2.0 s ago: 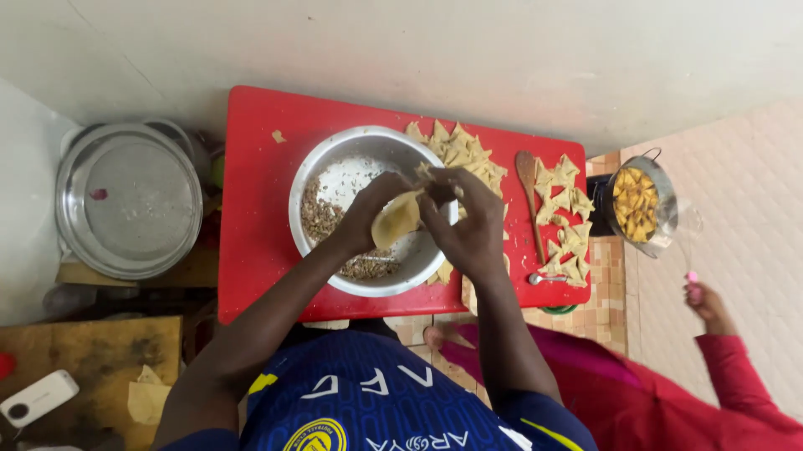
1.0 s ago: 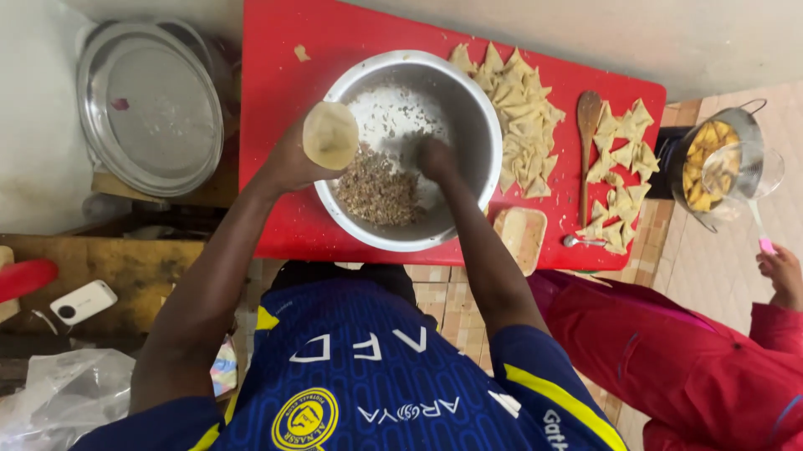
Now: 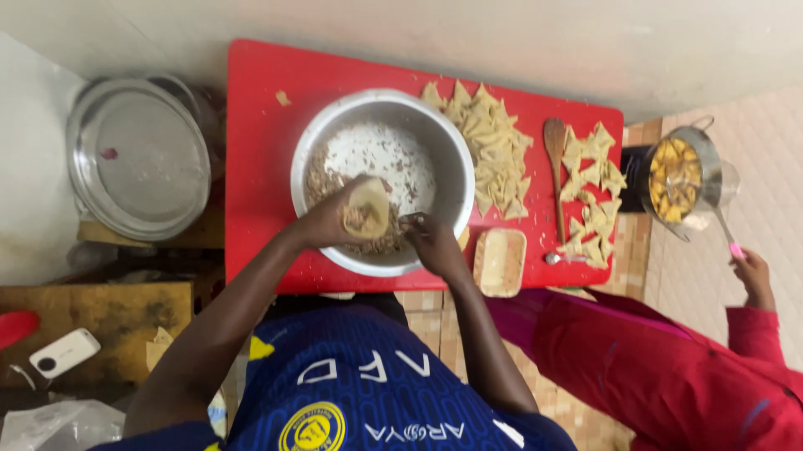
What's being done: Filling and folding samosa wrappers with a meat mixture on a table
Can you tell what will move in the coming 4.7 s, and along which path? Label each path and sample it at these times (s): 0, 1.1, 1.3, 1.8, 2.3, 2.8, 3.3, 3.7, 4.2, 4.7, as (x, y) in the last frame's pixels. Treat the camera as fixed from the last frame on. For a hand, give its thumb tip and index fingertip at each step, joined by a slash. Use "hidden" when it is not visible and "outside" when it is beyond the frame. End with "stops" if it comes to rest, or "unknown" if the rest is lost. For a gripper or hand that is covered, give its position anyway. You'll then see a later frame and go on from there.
samosa wrapper: (366, 209) (373, 218) (379, 222) (440, 222) (429, 207) (421, 226) (424, 248) (413, 234) (444, 225) (483, 205)
metal filling spoon: (400, 222) (375, 249) hidden hidden hidden hidden hidden hidden hidden hidden
left hand: (374, 248)/(379, 177) (401, 246)/(402, 237) (398, 242)/(397, 236) (453, 209)/(465, 190) (447, 214)/(444, 197) (434, 228)/(438, 213) (435, 265)/(439, 236) (416, 251)/(419, 217) (464, 242)/(463, 197) (492, 215)/(492, 214)
right hand: (401, 227)/(404, 224) (390, 228)/(401, 211) (398, 238)/(406, 226) (450, 230)/(470, 215) (473, 288)/(487, 273) (491, 261)/(515, 255) (430, 279)/(457, 254) (406, 261)/(427, 235) (447, 246)/(479, 229) (469, 264)/(475, 256)

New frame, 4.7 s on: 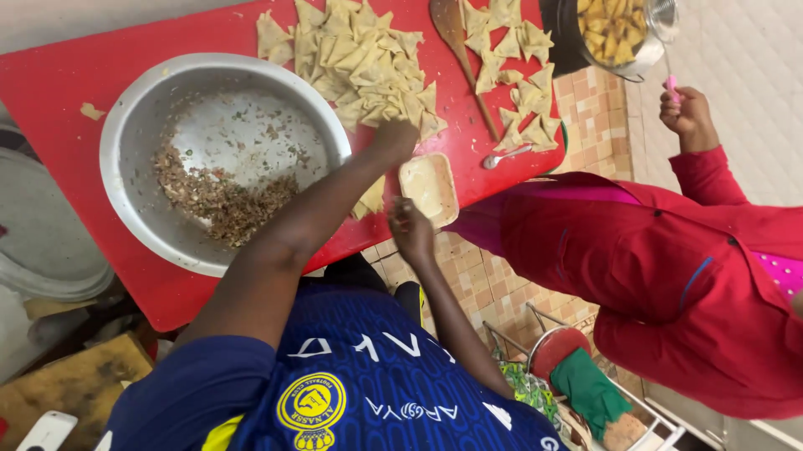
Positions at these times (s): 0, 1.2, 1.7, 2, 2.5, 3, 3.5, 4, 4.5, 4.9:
samosa wrapper: (370, 197) (286, 218) (213, 223) (194, 241) (178, 252) (113, 216) (188, 200) (203, 214) (190, 210) (210, 216)
metal filling spoon: hidden hidden hidden hidden hidden hidden (258, 165) (283, 193) (281, 188) (279, 184)
left hand: (408, 145)/(408, 143) (282, 238)/(272, 190) (221, 234)/(207, 213) (215, 233)/(159, 199) (206, 290)/(181, 222) (152, 246)/(101, 188) (213, 238)/(179, 183) (233, 248)/(204, 192) (248, 235)/(234, 207) (258, 238)/(253, 215)
right hand: (388, 216)/(394, 204) (286, 233)/(293, 204) (236, 224)/(245, 198) (222, 239)/(228, 222) (292, 194)/(284, 185) (301, 159)/(308, 155) (271, 182)/(261, 175) (267, 202)/(271, 196) (227, 243)/(211, 240) (236, 265)/(191, 221)

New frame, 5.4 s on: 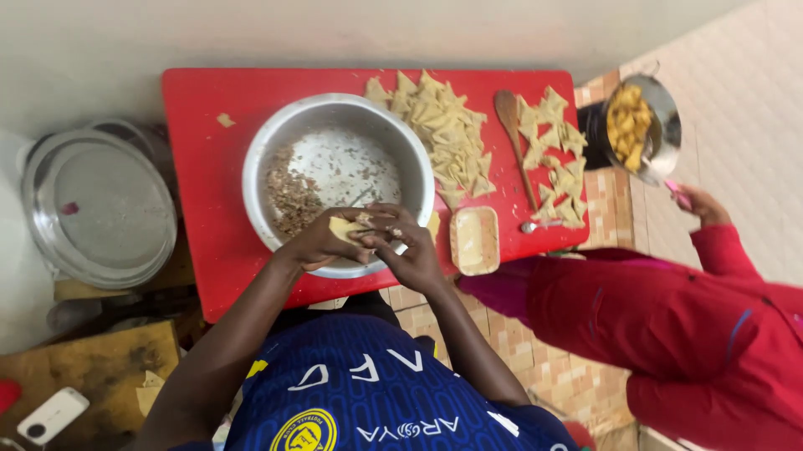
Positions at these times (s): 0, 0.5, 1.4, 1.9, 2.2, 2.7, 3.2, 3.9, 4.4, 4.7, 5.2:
samosa wrapper: (349, 229) (396, 217) (401, 237) (375, 212) (430, 217) (482, 101) hidden hidden hidden hidden hidden
samosa wrapper: hidden (428, 223) (428, 223) (428, 223) (428, 223) (428, 223) (423, 226) (396, 219) (365, 217) (344, 223) (285, 201)
metal filling spoon: (360, 198) (360, 198) (360, 198) (360, 198) (360, 198) (360, 198) (360, 198) (360, 198) (360, 198) (352, 209) (341, 225)
left hand: (372, 264)/(382, 223) (400, 218)/(398, 205) (400, 244)/(405, 218) (369, 199)/(368, 183) (435, 234)/(434, 223) (493, 108)/(487, 99) (462, 137)/(456, 122) (385, 234)/(387, 204) (367, 222)/(351, 190) (356, 295)/(360, 229) (299, 234)/(278, 175)
right hand: (363, 241)/(365, 224) (459, 239)/(467, 231) (464, 244)/(484, 233) (377, 238)/(398, 234) (427, 234)/(450, 216) (486, 247)/(495, 243) (435, 238)/(428, 221) (413, 219)/(422, 205) (376, 215)/(388, 199) (354, 195)/(362, 176) (358, 209)/(355, 210)

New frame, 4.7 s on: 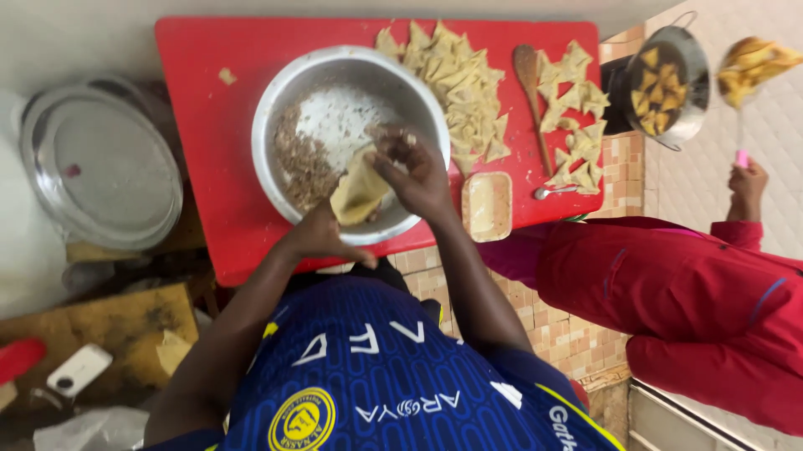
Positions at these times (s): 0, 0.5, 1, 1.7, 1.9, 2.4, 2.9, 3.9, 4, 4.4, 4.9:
samosa wrapper: (359, 189) (295, 165) (287, 157) (339, 167) (349, 186) (343, 172) (354, 183) (397, 164) (402, 158) (400, 170) (419, 190)
metal filling spoon: (364, 178) (351, 190) (370, 185) (392, 175) (382, 173) (358, 168) (335, 164) stops
left hand: (370, 263)/(374, 196) (312, 201)/(288, 137) (305, 189)/(276, 126) (353, 200)/(342, 141) (369, 217)/(355, 139) (372, 199)/(358, 178) (378, 204)/(374, 199) (396, 165)/(393, 150) (399, 163)/(397, 150) (403, 175)/(404, 156) (417, 210)/(418, 171)
right hand: (370, 159)/(379, 139) (367, 173)/(364, 175) (374, 181)/(373, 183) (400, 176)/(395, 180) (363, 180)/(374, 148) (378, 207)/(363, 163) (372, 191)/(391, 157) (471, 236)/(479, 220) (467, 242)/(475, 226) (455, 228)/(476, 226) (417, 228)/(444, 185)

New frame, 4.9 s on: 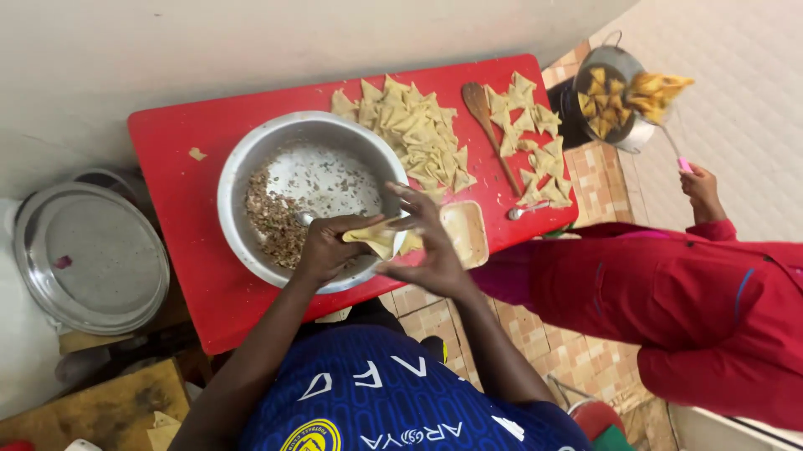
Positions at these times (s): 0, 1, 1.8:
samosa wrapper: (374, 237) (395, 79) hidden
samosa wrapper: (410, 230) (410, 230) (438, 187)
left hand: (381, 255)/(376, 218) (401, 85)/(390, 77) (396, 205)/(399, 199)
right hand: (372, 274)/(391, 229) (460, 239)/(465, 231) (442, 196)/(446, 188)

